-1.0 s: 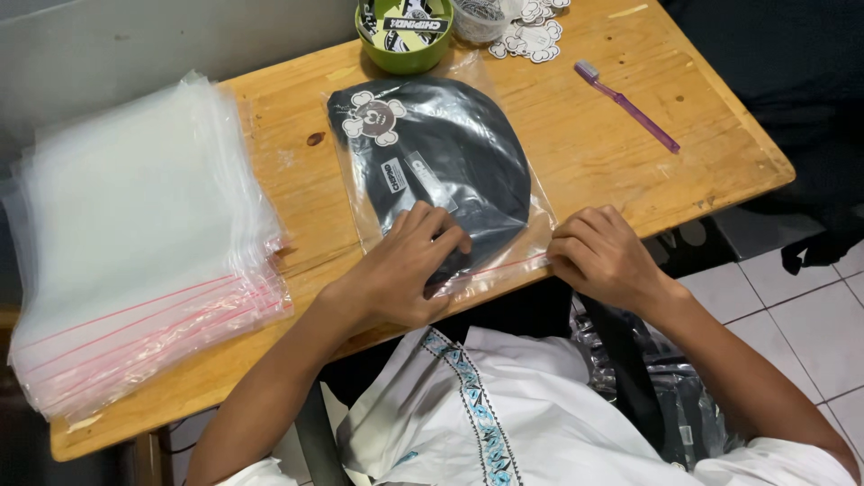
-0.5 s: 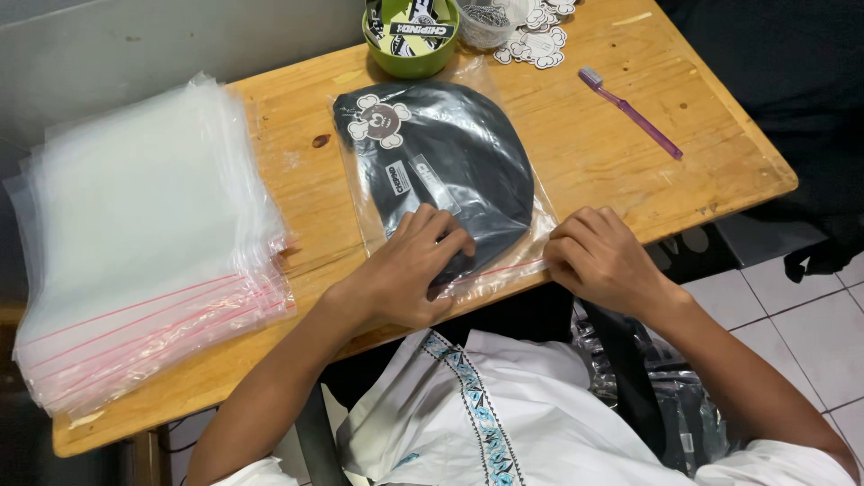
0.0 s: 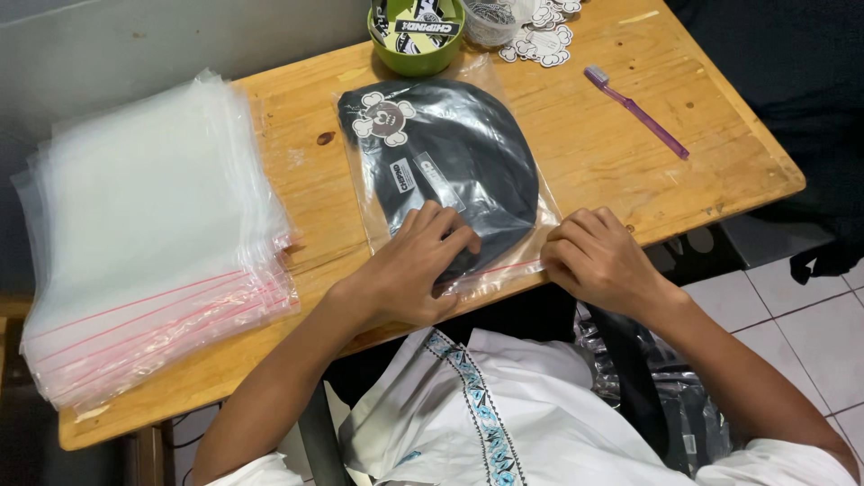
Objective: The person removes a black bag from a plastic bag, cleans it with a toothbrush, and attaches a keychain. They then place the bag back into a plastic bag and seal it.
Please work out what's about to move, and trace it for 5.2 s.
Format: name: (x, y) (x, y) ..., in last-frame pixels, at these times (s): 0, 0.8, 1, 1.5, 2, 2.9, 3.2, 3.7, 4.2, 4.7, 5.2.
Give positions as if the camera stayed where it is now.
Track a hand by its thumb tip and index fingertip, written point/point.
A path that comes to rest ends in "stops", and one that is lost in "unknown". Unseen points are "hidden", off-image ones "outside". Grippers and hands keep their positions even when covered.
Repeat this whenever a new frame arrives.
right hand: (542, 251)/(549, 252) (538, 251)/(541, 256) (529, 253)/(534, 256) (518, 256)/(524, 258) (511, 260)/(516, 259) (502, 260)/(511, 263) (505, 257)/(511, 266) (498, 261)/(507, 265) (495, 262)/(504, 269) (486, 264)/(493, 271) (480, 266)/(487, 271)

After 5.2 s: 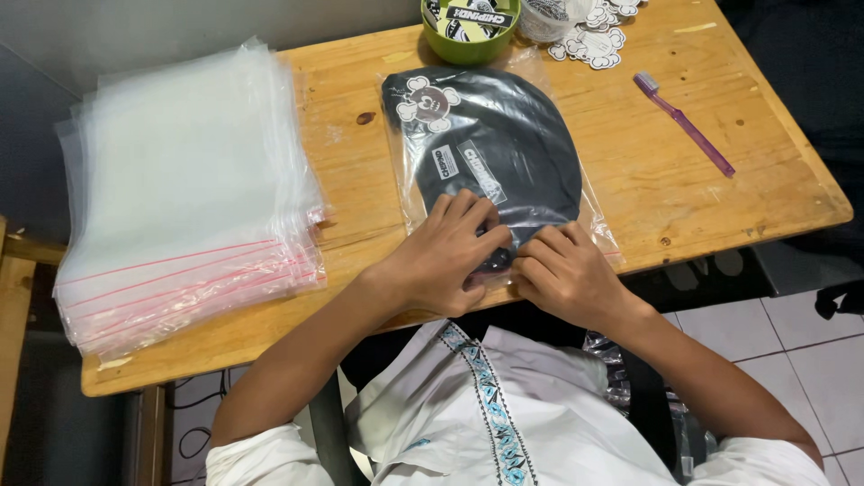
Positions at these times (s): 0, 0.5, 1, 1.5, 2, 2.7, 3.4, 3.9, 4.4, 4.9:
left hand: (473, 288)/(500, 247) (470, 292)/(499, 249) (472, 288)/(496, 248) (474, 287)/(494, 248) (469, 287)/(492, 249) (469, 287)/(492, 245) (473, 270)/(495, 244) (476, 250)/(499, 237) stops
right hand: (514, 262)/(520, 267) (510, 263)/(517, 269) (503, 266)/(511, 270) (495, 267)/(504, 270) (487, 272)/(501, 273) (485, 270)/(493, 274) (482, 274)/(488, 277) (473, 278)/(486, 277) (466, 275)/(483, 281) (461, 275)/(475, 281)

